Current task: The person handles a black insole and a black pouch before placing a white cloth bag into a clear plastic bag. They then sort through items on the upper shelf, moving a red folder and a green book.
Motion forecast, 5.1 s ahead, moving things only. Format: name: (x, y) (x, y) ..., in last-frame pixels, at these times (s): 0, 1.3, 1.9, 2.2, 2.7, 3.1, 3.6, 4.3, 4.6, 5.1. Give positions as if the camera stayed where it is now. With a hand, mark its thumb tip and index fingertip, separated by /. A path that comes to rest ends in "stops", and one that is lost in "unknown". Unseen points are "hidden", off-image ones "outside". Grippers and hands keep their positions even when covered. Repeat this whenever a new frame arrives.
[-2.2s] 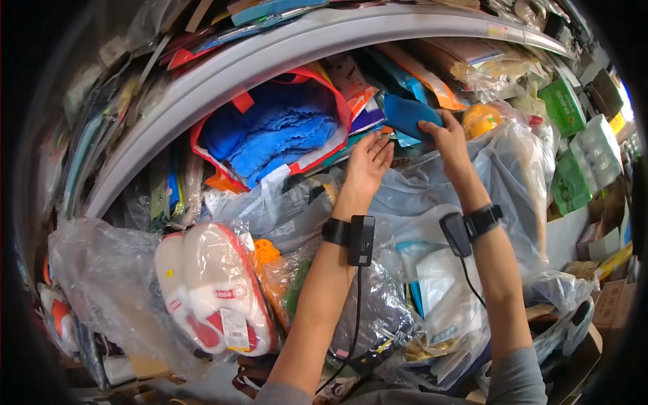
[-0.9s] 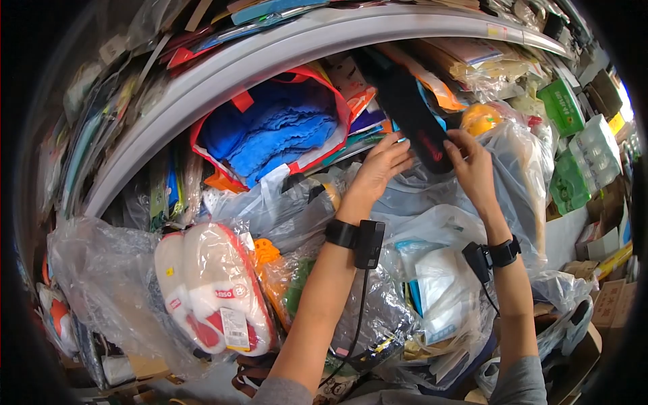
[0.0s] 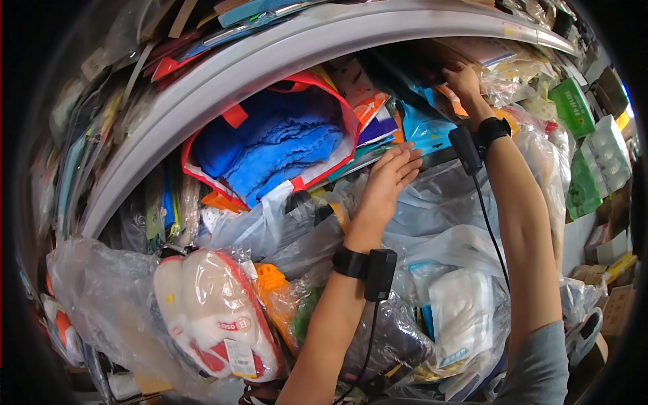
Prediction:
black insole with blue underside: (413, 67) (397, 73) hidden hidden hidden hidden hidden hidden hidden hidden
white and orange flat packet: (357, 90) (362, 103) (386, 69) (379, 82) (384, 82) stops
black pouch in clear wrapping: (390, 339) (390, 339) (390, 339) (390, 339) (390, 339) (378, 353) (372, 353) (372, 355) (367, 360) (369, 362)
left hand: (406, 153)/(410, 145) (390, 152)/(390, 145) (394, 155)/(394, 146) (392, 155)/(391, 147) (388, 141)/(391, 137) (326, 141)/(340, 121) (293, 365)/(291, 352) (330, 375)/(307, 355) stops
right hand: (441, 69)/(448, 63) (365, 117)/(382, 112) (417, 64)/(417, 58) (406, 75)/(406, 56) (423, 177)/(417, 164) (413, 329)/(415, 308) (402, 346)/(412, 332) (396, 354)/(397, 332) (393, 363)/(406, 331) (401, 363)/(418, 333)

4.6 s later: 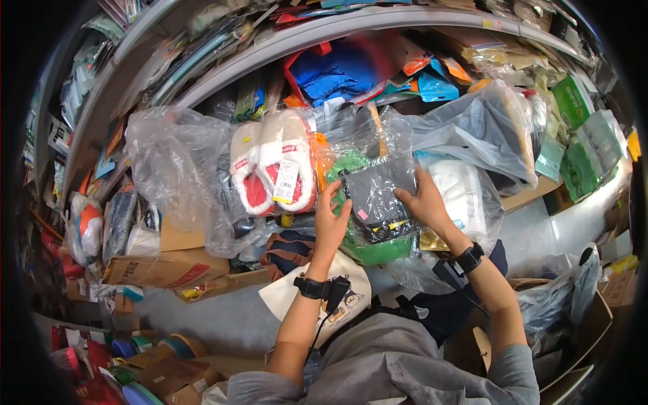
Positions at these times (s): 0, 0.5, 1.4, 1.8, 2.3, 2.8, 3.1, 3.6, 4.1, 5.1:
black pouch in clear wrapping: (380, 200) (380, 201) (397, 177) (400, 175) (392, 182) (399, 132) (411, 131) (425, 122) (439, 112) (461, 114)
left hand: (349, 202)/(337, 183) (349, 203)/(338, 183) (344, 192)/(334, 175) (348, 173)/(362, 164) (371, 181)/(370, 173) (384, 132)/(382, 125) (400, 117)/(399, 115) (416, 106)/(414, 106) (422, 110)/(417, 102) (386, 261)/(400, 216)
right hand: (398, 192)/(408, 171) (405, 196)/(415, 168) (418, 169)/(418, 156) (420, 168)/(419, 155) (414, 180)/(409, 163) (422, 125)/(417, 117) (436, 121)/(429, 118) (450, 122)/(444, 119) (458, 119)/(460, 110) (477, 118)/(476, 112)

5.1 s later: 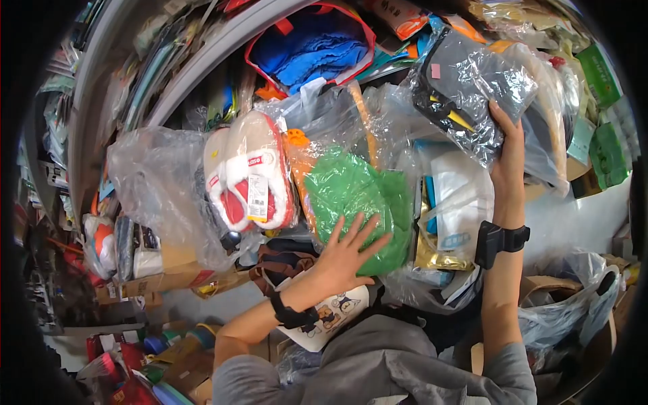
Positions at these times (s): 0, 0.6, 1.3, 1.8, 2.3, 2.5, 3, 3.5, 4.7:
black pouch in clear wrapping: (472, 93) (369, 217) (362, 234) (361, 244) (362, 254) (354, 273) (344, 265) (362, 285) (425, 106)
green cloth in clear wrapping: (359, 208) (359, 208) (348, 184) (350, 190) (343, 181) (340, 189) (356, 235) (370, 222) (399, 185)
left hand: (373, 282)/(390, 233) (331, 241)/(324, 227) (331, 249)/(309, 232) (330, 251)/(323, 236) (309, 255)/(314, 225) (307, 301)/(306, 228) (327, 261)/(337, 243) (336, 287)/(346, 259) (276, 61)/(247, 53)
right hand: (494, 104)/(492, 92) (403, 204)/(398, 187) (386, 225)/(393, 207) (395, 233)/(401, 213) (411, 238)/(422, 201) (405, 243)/(420, 204) (377, 262)/(393, 240) (401, 288)/(410, 244) (472, 133)/(454, 130)

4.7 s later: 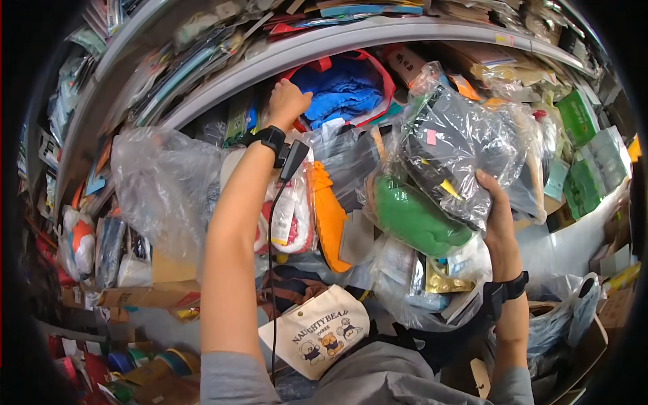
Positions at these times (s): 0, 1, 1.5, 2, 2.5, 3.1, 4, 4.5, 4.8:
black pouch in clear wrapping: (461, 152) (390, 83) (366, 58) (338, 63) (313, 69) (318, 67) hidden hidden hidden
green cloth in clear wrapping: (420, 215) (381, 127) (356, 83) (305, 82) (295, 81) (285, 81) hidden hidden hidden
red tote bag of blue cloths: (337, 91) (313, 98) (327, 108) (351, 97) (341, 98) (349, 95) (342, 103) stops
white cloth bag with brown handles: (318, 332) (318, 332) (318, 332) (318, 332) (318, 332) (318, 332) (318, 332) (318, 332) (353, 322)
left hand: (312, 95)/(284, 80) (325, 108)/(335, 94) (325, 112)/(325, 108) (324, 115)/(329, 103) (333, 115)/(330, 88) (302, 104)/(318, 93) (313, 87)/(311, 70) (320, 119)/(320, 106) (329, 199)/(324, 184)
right hand: (482, 174)/(467, 172) (412, 89)/(403, 95) (385, 54)/(378, 57) (334, 53)/(341, 56) (328, 55)/(327, 61) (437, 91)/(431, 90) (372, 66)/(366, 70) (397, 54)/(387, 63) (429, 109)/(419, 115)

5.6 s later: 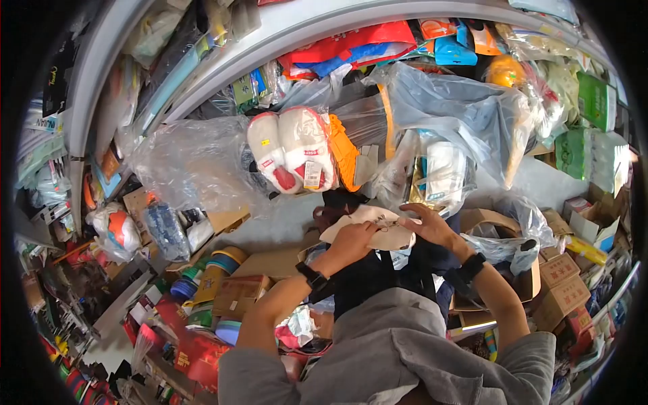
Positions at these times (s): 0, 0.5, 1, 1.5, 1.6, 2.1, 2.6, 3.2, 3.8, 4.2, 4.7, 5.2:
white cloth bag with brown handles: (373, 229) (384, 186) (388, 182) (385, 152) (391, 136) (422, 150) (432, 155) (360, 190) (341, 192) (350, 159) (373, 137) (381, 152)
large clear plastic bag: (197, 167) (197, 167) (197, 167) (197, 167) (197, 167) (197, 167) (197, 167) (197, 167) (197, 167) (197, 167) (197, 167) (188, 186)
left hand: (370, 243)/(379, 227) (347, 198)/(353, 191) (365, 196)/(362, 182) (308, 180)/(329, 164) (356, 183)/(378, 175) (376, 192)/(398, 196) (375, 199)/(383, 196) (332, 182)/(377, 176) (358, 224)/(347, 209) (376, 242)/(362, 208) (209, 211)/(195, 200) (172, 234)/(166, 229)
right hand: (402, 221)/(402, 209) (458, 179)/(418, 187) (433, 197)/(430, 175) (462, 183)/(448, 165) (468, 171)/(454, 149) (462, 180)/(462, 161) (464, 180)/(475, 163) (428, 228)/(408, 215) (387, 265)/(401, 199) (357, 213)/(355, 186) (352, 170)/(352, 153) (362, 210)/(362, 185)

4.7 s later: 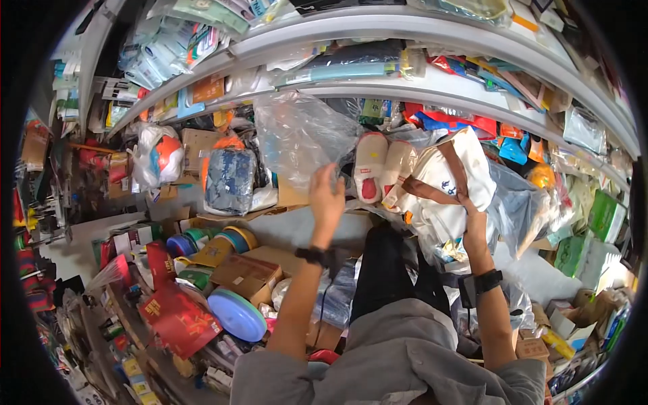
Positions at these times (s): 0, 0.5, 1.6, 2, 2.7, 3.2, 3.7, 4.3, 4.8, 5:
white cloth bag with brown handles: (448, 187) (449, 203) (360, 256) (358, 281) (502, 191) (508, 203) (532, 211) (452, 227) (429, 223) (431, 237)
large clear plastic bag: (302, 140) (303, 151) (317, 192) (326, 176) (442, 143) (481, 167) (500, 207) (442, 246) (437, 243) (432, 246)
left hand: (341, 179)/(334, 165) (280, 180)/(279, 173) (290, 252)/(265, 221) (281, 263)/(228, 188) (430, 263)/(429, 200) (454, 259)/(469, 247) (451, 288)/(463, 288) (447, 207)/(441, 179) (415, 196)/(411, 183) (398, 206)/(394, 200)
right hand: (463, 196)/(461, 188) (461, 220)/(462, 207) (405, 277)/(404, 239) (400, 295)/(393, 262) (508, 228)/(507, 201) (526, 214)/(521, 200) (533, 218)/(540, 208) (454, 256)/(462, 235) (448, 273)/(464, 240) (443, 279)/(457, 244)

